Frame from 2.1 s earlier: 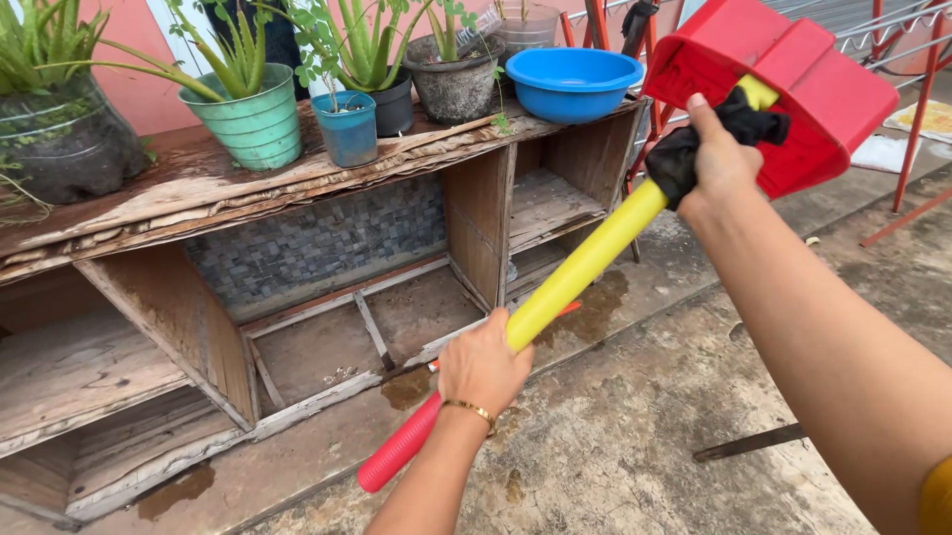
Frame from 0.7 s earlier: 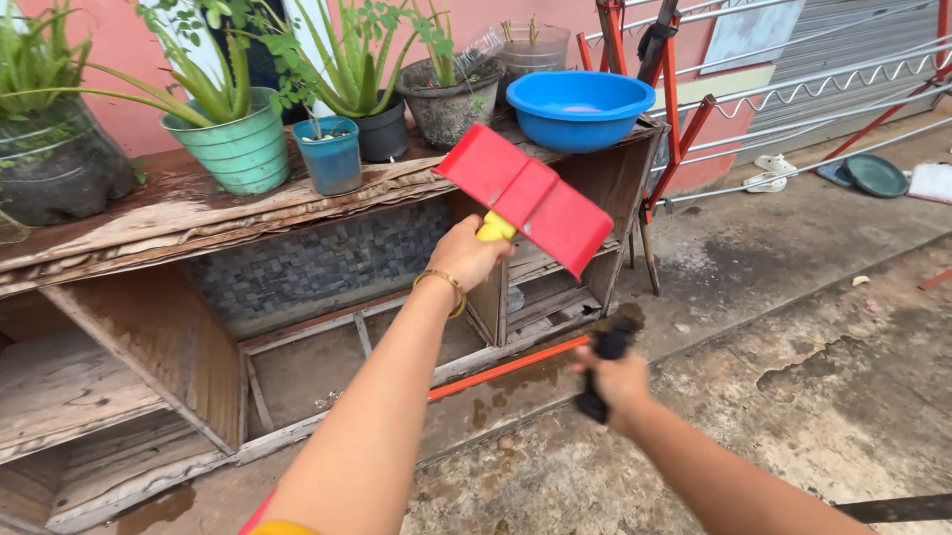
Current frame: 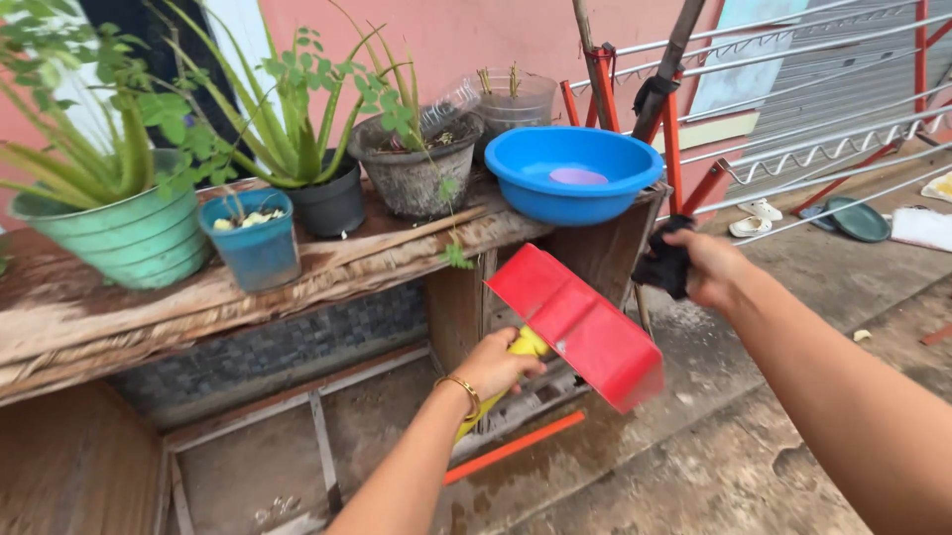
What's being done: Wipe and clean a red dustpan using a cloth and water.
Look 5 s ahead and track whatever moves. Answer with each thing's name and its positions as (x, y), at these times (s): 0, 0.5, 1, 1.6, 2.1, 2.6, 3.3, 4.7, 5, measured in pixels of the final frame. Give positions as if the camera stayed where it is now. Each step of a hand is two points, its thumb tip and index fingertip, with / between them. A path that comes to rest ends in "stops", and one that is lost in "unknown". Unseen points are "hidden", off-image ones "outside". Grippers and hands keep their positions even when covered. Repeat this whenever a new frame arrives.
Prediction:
red dustpan with yellow handle: (568, 321) (585, 287) (572, 274) (567, 261) (572, 254) (580, 269) (609, 287) (596, 258) (602, 262)
black cloth: (665, 259) (592, 140) (527, 196) (544, 194) (562, 148) (566, 161) (579, 198) (617, 283) (627, 310)
left hand: (541, 365)/(534, 350) (543, 309)/(539, 306) (544, 302)/(537, 301) (545, 290)/(537, 289) (553, 284)/(542, 286) (561, 300)/(541, 288) (580, 314)/(561, 298) (601, 307)/(572, 294) (600, 312)/(570, 294)
right hand: (667, 234)/(659, 235) (591, 141)/(583, 124) (538, 212)/(522, 207) (516, 194)/(519, 206) (560, 127)/(554, 129) (553, 125)/(558, 145) (566, 155)/(561, 179) (632, 297)/(624, 280) (643, 310)/(624, 299)

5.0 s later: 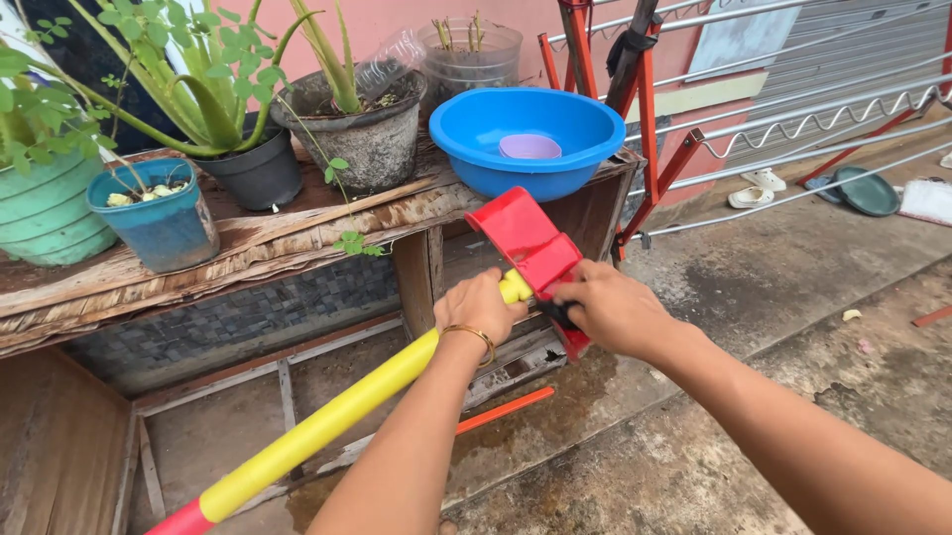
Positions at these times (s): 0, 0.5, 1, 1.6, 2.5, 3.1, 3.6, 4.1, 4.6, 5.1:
red dustpan with yellow handle: (538, 256) (532, 247) (549, 255) (555, 262) (582, 281) (583, 323) (559, 333) (503, 376) (468, 368) (469, 385)
black cloth: (558, 311) (559, 280) (589, 293) (612, 330) (627, 329) (593, 322) (609, 283) (518, 357) (474, 345) (463, 353)
left hand: (530, 311)/(503, 289) (533, 306)/(506, 289) (548, 309)/(521, 292) (541, 310)/(515, 294) (581, 345)/(548, 327) (578, 376)/(548, 351) (525, 372)/(503, 344) (458, 401)/(454, 372) (423, 402)/(415, 371) (421, 413)/(416, 378)
right hand: (574, 313)/(557, 299) (563, 289)/(567, 284) (585, 282)/(588, 276) (620, 336)/(600, 318) (615, 337)/(613, 317) (595, 315)/(591, 303) (595, 257)/(602, 245) (501, 352)/(490, 341) (486, 341)/(469, 334) (457, 349)/(444, 340)

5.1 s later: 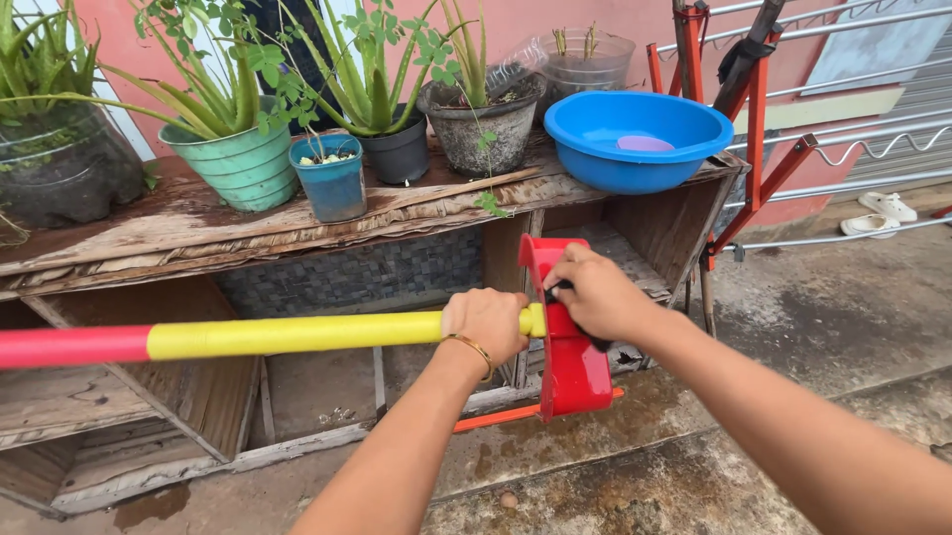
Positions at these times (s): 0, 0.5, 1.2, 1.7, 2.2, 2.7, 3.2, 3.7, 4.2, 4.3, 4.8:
red dustpan with yellow handle: (565, 327) (548, 306) (543, 318) (537, 260) (541, 262) (544, 272) (537, 269) (595, 222) (657, 299) (662, 297) (669, 285)
black cloth: (565, 297) (566, 326) (545, 286) (554, 288) (565, 304) (584, 316) (646, 370) (649, 341) (580, 303) (569, 293) (579, 304)
left hand: (523, 343)/(521, 316) (521, 333)/(509, 311) (521, 300)/(518, 302) (515, 281)/(511, 281) (520, 292)/(508, 286) (522, 299)/(502, 288) (490, 284)/(488, 289) (511, 225)/(509, 239) (542, 304)/(550, 325) (552, 302)/(558, 323) (557, 310)/(570, 335)
right hand: (560, 294)/(550, 285) (563, 334)/(557, 322) (546, 286)/(542, 270) (551, 289)/(557, 277) (562, 311)/(582, 302) (574, 321)/(589, 305) (658, 331)/(650, 339) (662, 336)/(661, 312) (592, 302)/(589, 275) (567, 287)/(574, 271) (578, 289)/(585, 284)

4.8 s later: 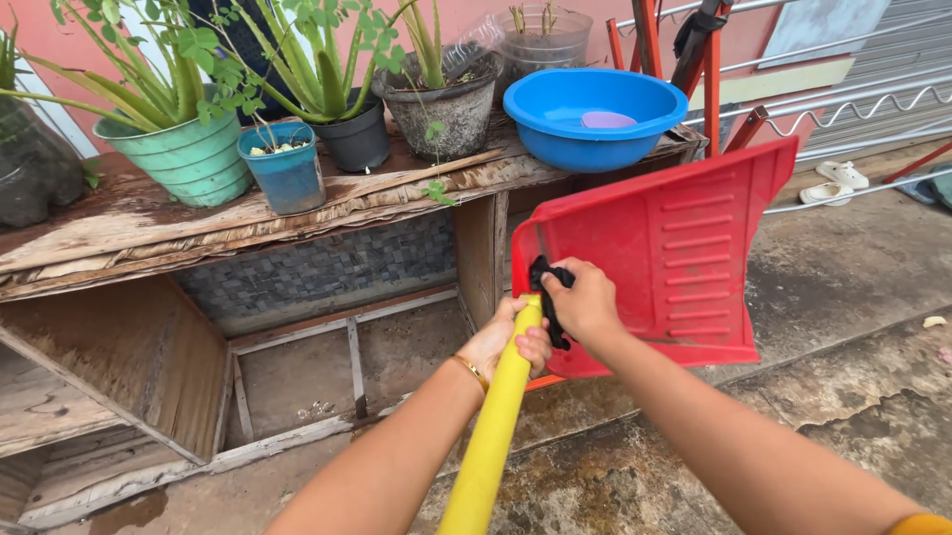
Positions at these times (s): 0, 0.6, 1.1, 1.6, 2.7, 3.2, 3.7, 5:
red dustpan with yellow handle: (637, 267) (572, 268) (592, 225) (614, 211) (625, 183) (576, 215) (583, 205) (587, 204)
black cloth: (549, 291) (638, 302) (531, 303) (537, 302) (546, 286) (537, 338) (535, 321) (540, 322)
left hand: (528, 298)/(541, 322) (478, 313)/(498, 346) (482, 299)/(508, 336) (477, 278)/(504, 321) (474, 255)/(501, 307) (500, 312)/(506, 339) (509, 312)/(514, 343) (509, 314)/(511, 345)
right hand: (547, 276)/(554, 271) (656, 285)/(650, 281) (536, 320)/(543, 291) (535, 328)/(530, 294) (539, 329)/(552, 268) (538, 367)/(555, 336) (527, 370)/(553, 302) (542, 345)/(543, 299)

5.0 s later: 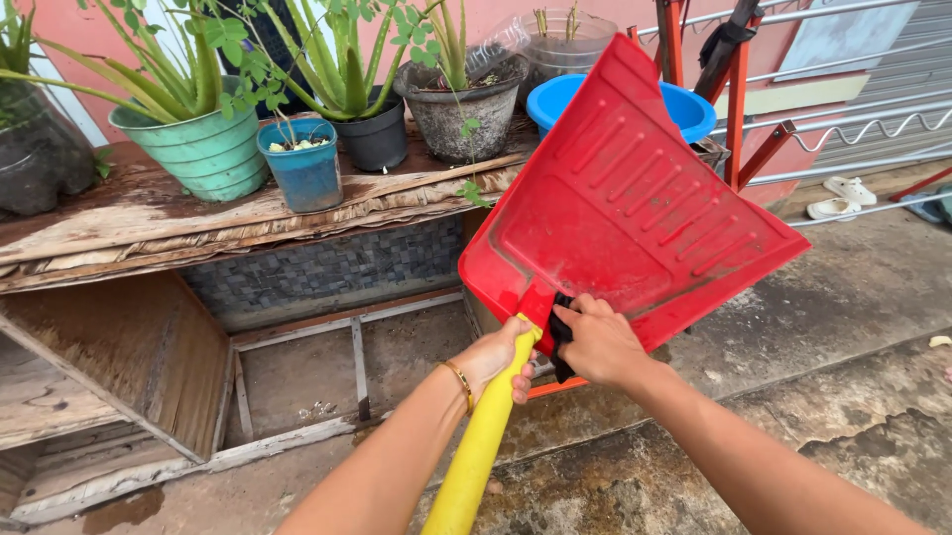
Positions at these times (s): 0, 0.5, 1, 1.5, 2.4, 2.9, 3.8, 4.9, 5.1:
red dustpan with yellow handle: (613, 214) (631, 221) (645, 218) (658, 244) (672, 268) (643, 281) (627, 320) (676, 280) (670, 274)
black cloth: (559, 330) (570, 317) (570, 306) (577, 312) (591, 379) (567, 402) (597, 369) (610, 380) (646, 384)
left hand: (529, 321)/(530, 352) (534, 320)/(530, 349) (541, 312)/(536, 340) (548, 316)/(540, 344) (551, 321)/(538, 345) (571, 352)/(566, 341) (540, 341)/(524, 355) (558, 309)/(553, 313) (554, 300)/(549, 306)
right hand: (561, 354)/(563, 307) (579, 349)/(572, 304) (575, 323)/(569, 290) (582, 325)/(578, 299) (612, 392)/(603, 369) (588, 399)/(575, 382) (576, 360)/(585, 373) (599, 366)/(597, 362) (631, 364)/(638, 367)

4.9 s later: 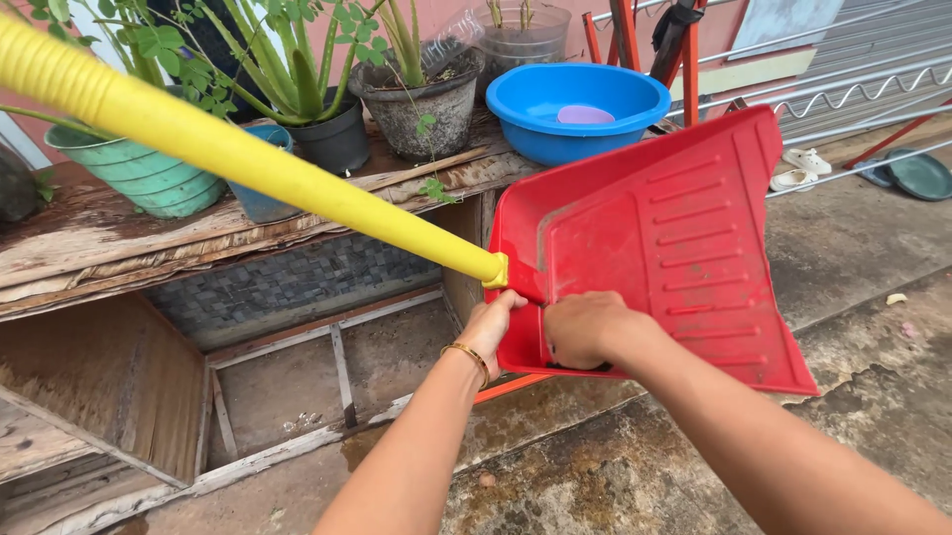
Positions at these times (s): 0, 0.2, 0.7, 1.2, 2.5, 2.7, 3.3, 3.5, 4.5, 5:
red dustpan with yellow handle: (631, 259) (625, 254) (598, 270) (559, 275) (481, 264) (500, 261) (499, 271) (477, 256) (477, 263) (465, 246)
black cloth: (574, 363) (607, 363) (510, 349) (466, 349) (433, 360) (411, 347) (413, 349) (426, 349) (506, 352) (460, 336)
left hand: (521, 298)/(518, 302) (515, 289)/(512, 295) (501, 298)/(505, 295) (460, 302)/(456, 286) (382, 302)/(389, 287) (399, 300)/(399, 281) (400, 291)/(395, 283) (392, 295)/(392, 282) (390, 291)/(387, 277) (388, 292)/(378, 278)
right hand: (562, 350)/(561, 346) (591, 345)/(599, 347) (520, 351)/(516, 349) (459, 354)/(474, 340) (443, 357)/(417, 363) (417, 356)/(403, 348) (437, 344)/(413, 341) (443, 340)/(417, 338) (507, 347)/(498, 340) (472, 324)/(463, 321)

